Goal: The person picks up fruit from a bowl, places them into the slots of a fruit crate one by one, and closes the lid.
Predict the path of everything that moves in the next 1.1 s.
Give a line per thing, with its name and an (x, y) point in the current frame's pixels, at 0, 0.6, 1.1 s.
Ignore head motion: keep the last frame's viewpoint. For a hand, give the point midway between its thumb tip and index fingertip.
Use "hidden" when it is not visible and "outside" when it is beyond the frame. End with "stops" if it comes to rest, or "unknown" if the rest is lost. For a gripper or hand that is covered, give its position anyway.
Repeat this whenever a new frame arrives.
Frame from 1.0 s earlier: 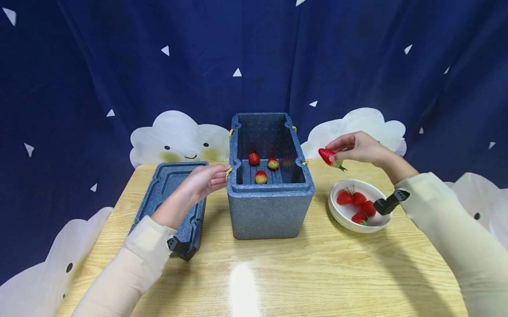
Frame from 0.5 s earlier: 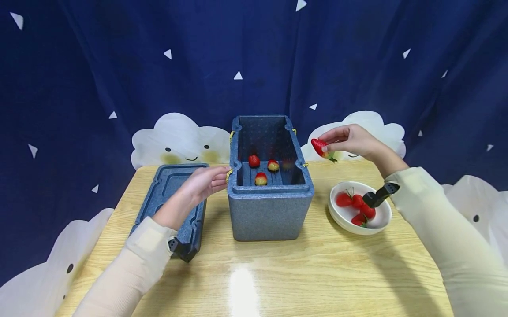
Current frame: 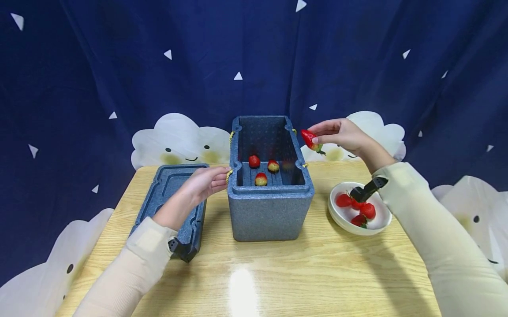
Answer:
large red strawberry with yellowish top: (310, 140) (295, 130) (275, 121)
right hand: (313, 136) (297, 126) (278, 116)

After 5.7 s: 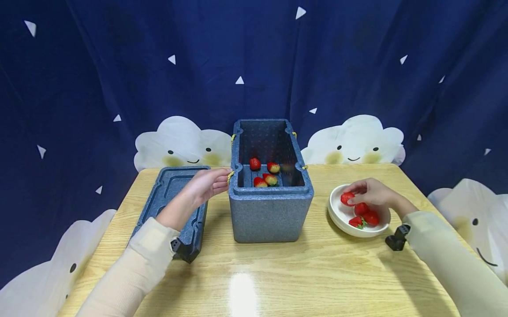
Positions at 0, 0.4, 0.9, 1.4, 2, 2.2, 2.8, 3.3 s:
plump red strawberry: (348, 198) (348, 194) (348, 190) (345, 181) (335, 165) (332, 159) (322, 146) (312, 139)
right hand: (348, 198) (349, 193) (349, 188) (347, 179) (337, 165) (333, 158) (325, 144) (314, 137)

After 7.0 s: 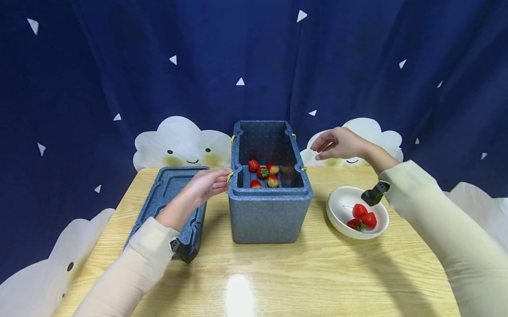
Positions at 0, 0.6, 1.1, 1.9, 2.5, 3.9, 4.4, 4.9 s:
small red strawberry: (354, 224) (354, 224) (354, 224) (356, 225) (357, 226) (351, 223) (351, 213) (347, 203)

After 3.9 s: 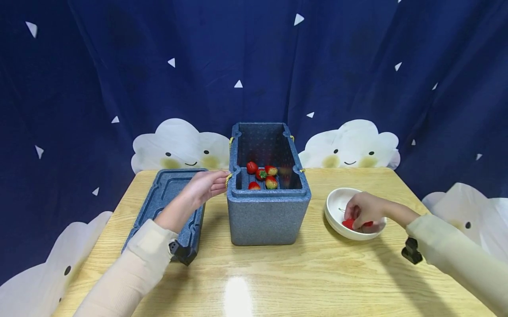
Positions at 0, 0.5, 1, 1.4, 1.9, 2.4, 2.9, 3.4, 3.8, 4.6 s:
small red strawberry: (349, 224) (349, 214) (345, 203) (341, 197) (339, 187) (335, 175) (330, 162) (322, 154) (312, 149) (283, 138)
right hand: (352, 224) (352, 215) (349, 205) (345, 197) (343, 186) (339, 174) (334, 162) (327, 153) (317, 148) (287, 137)

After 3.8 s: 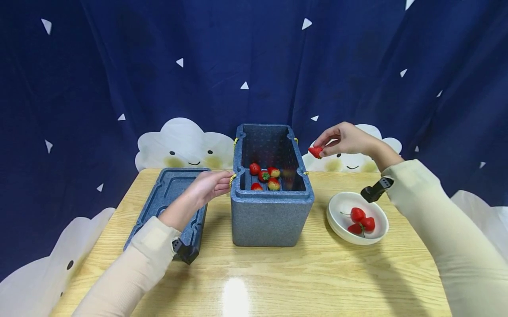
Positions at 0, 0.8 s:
small red strawberry: (316, 151) (287, 140)
right hand: (320, 151) (292, 139)

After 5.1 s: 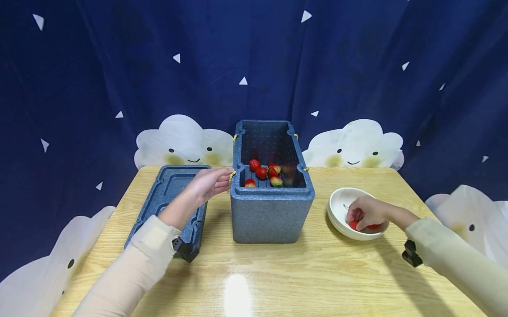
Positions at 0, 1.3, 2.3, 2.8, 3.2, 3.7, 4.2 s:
small red strawberry: (354, 225) (344, 219) (346, 202) (344, 188) (341, 177) (333, 162) (318, 147)
right hand: (355, 226) (348, 220) (349, 203) (346, 189) (344, 178) (336, 162) (322, 147)

